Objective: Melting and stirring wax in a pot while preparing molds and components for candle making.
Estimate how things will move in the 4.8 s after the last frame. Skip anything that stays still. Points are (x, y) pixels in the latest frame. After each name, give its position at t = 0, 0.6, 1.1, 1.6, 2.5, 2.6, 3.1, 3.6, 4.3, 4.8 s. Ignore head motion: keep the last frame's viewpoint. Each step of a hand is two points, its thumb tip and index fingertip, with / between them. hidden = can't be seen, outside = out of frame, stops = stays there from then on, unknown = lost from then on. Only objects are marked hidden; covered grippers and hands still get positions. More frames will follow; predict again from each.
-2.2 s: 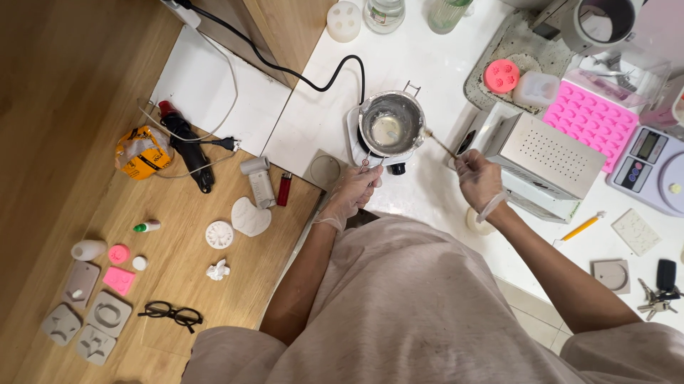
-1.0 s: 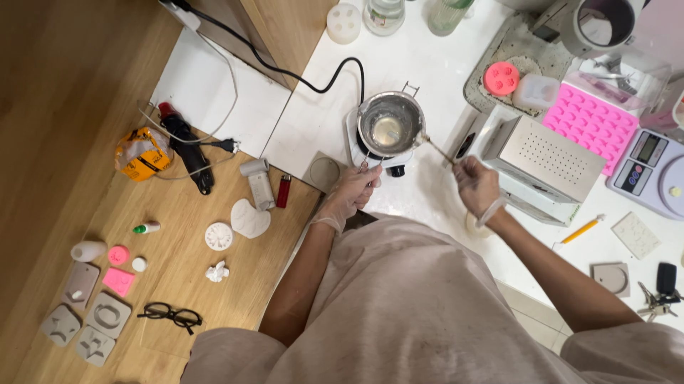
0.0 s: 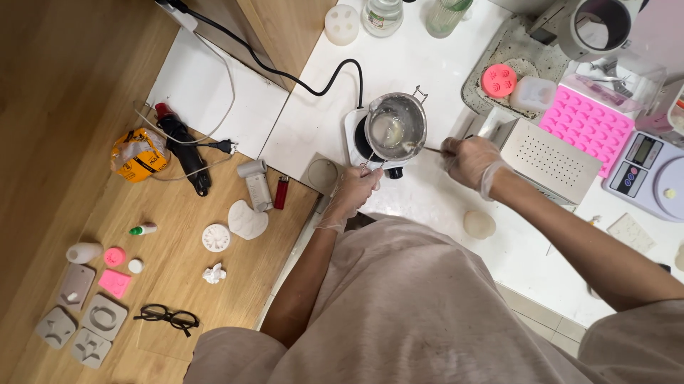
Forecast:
thin metal stirring spoon: (427, 148) (423, 117) (417, 139) (418, 145) (416, 137) (418, 136) (419, 137) (416, 133) (412, 135) (410, 137)
left hand: (378, 168)/(373, 186) (379, 170)/(375, 187) (380, 171)/(375, 186) (374, 170)/(367, 186) (374, 171)/(367, 187) (374, 171)/(367, 187) (374, 171)/(367, 188) (379, 175)/(369, 179) (378, 175)/(372, 163) (372, 177)/(366, 168)
right hand: (448, 156)/(443, 147) (440, 133)/(436, 127) (433, 141)/(435, 140) (439, 142)/(433, 139) (437, 138)/(439, 136) (436, 133)/(436, 135) (452, 123)/(456, 130) (420, 133)/(429, 131) (421, 131)/(428, 123) (421, 135)/(429, 125)

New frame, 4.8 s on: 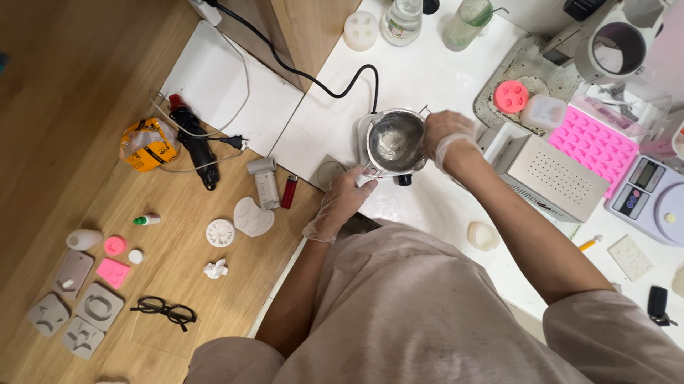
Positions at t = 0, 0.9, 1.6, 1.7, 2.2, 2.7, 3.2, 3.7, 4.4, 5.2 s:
small steel melting pot with wire handle: (398, 141) (401, 144) (414, 150) stops
thin metal stirring spoon: (417, 146) (425, 159) stops
bunch of keys with black fob: (658, 307) (658, 307) (658, 307) (658, 307) (658, 307) (667, 318) outside outside outside hidden
left hand: (378, 183)/(371, 174) (378, 193)/(368, 171) (383, 187)/(373, 176) (381, 183)/(370, 172) (424, 162)/(424, 145) (564, 230)/(561, 212) (598, 237)/(579, 220) (588, 239)/(561, 225) (601, 234)/(588, 219) (362, 317)/(352, 297)
right hand: (428, 144)/(436, 135) (434, 166)/(434, 155) (445, 184)/(468, 161) (471, 192)/(495, 171) (649, 332)/(673, 333) outside outside outside outside (551, 234)/(545, 220)

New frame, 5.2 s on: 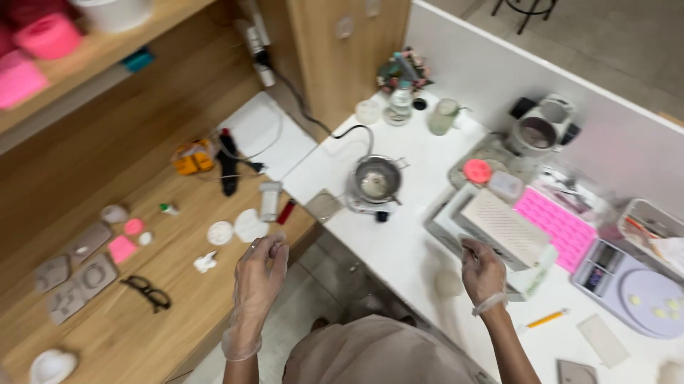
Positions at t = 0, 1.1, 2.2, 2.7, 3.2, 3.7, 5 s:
left hand: (283, 252)/(281, 238) outside (57, 357)/(26, 316) outside unknown
right hand: (468, 255)/(463, 242) (206, 283)/(216, 279) (119, 319)/(116, 258) outside/(6, 339) (56, 358)/(8, 360) outside outside

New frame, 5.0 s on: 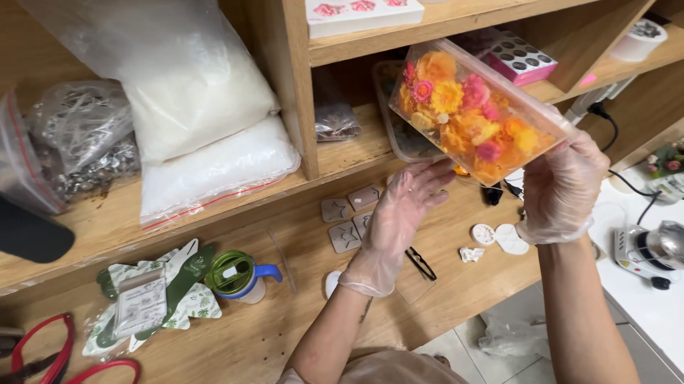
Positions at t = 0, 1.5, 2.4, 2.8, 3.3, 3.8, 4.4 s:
clear plastic box of orange and pink flowers: (476, 112) (396, 69) hidden hidden hidden hidden hidden
left hand: (404, 178)/(431, 161) (383, 131)/(404, 114) (514, 328)/(520, 333) outside (676, 355)/(669, 363) outside outside
right hand: (550, 137)/(547, 110) (446, 78)/(457, 56) outside outside outside outside outside

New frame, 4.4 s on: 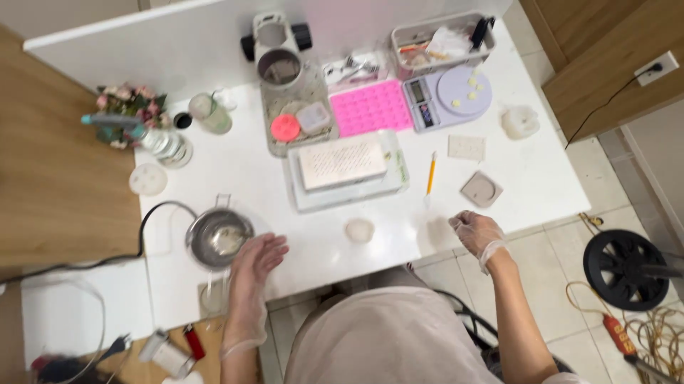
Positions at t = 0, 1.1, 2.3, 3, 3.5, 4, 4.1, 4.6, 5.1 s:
translucent white flower-shaped silicone mold: (519, 122) (519, 122) (519, 122) (516, 98) (497, 100) (382, 108) (369, 114) (320, 128) (332, 134)
small pale yellow wax flower: (456, 103) (452, 85) (451, 67) (442, 64) stops
left hand: (259, 240)/(271, 234) (302, 195)/(310, 197) (339, 164)/(344, 169) (344, 159)/(352, 164) (369, 151)/(375, 155) (373, 112)/(359, 102) (357, 122)/(346, 107) (309, 132)/(309, 119) (316, 133)/(322, 125)
right hand: (452, 220)/(453, 223) (451, 92)/(450, 91) (461, 58)/(466, 45) (523, 104)/(535, 101) (512, 107)/(514, 100) (406, 104)/(407, 99) (397, 104)/(397, 102) (341, 127)/(337, 113) (346, 133)/(344, 134)

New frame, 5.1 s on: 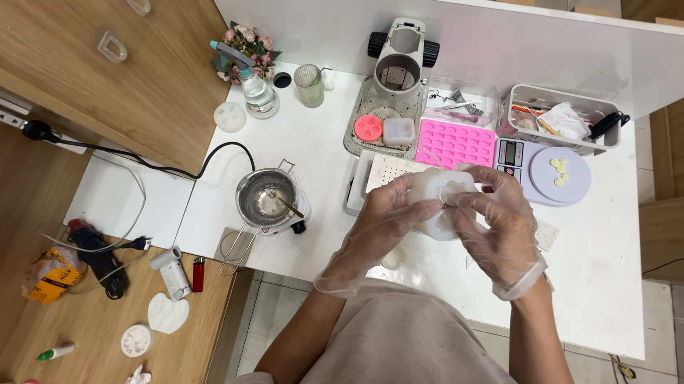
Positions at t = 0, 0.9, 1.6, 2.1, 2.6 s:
translucent white flower-shaped silicone mold: (441, 203) (417, 227) (352, 232) (329, 186) (313, 144)
left hand: (436, 203)/(436, 190) (410, 226)/(407, 213) (343, 233)/(340, 219) (314, 185)/(297, 159) (314, 132)/(308, 132)
right hand: (450, 205)/(450, 206) (416, 235)/(417, 231) (356, 243)/(352, 236) (440, 219)/(435, 214) (491, 232)/(488, 227)

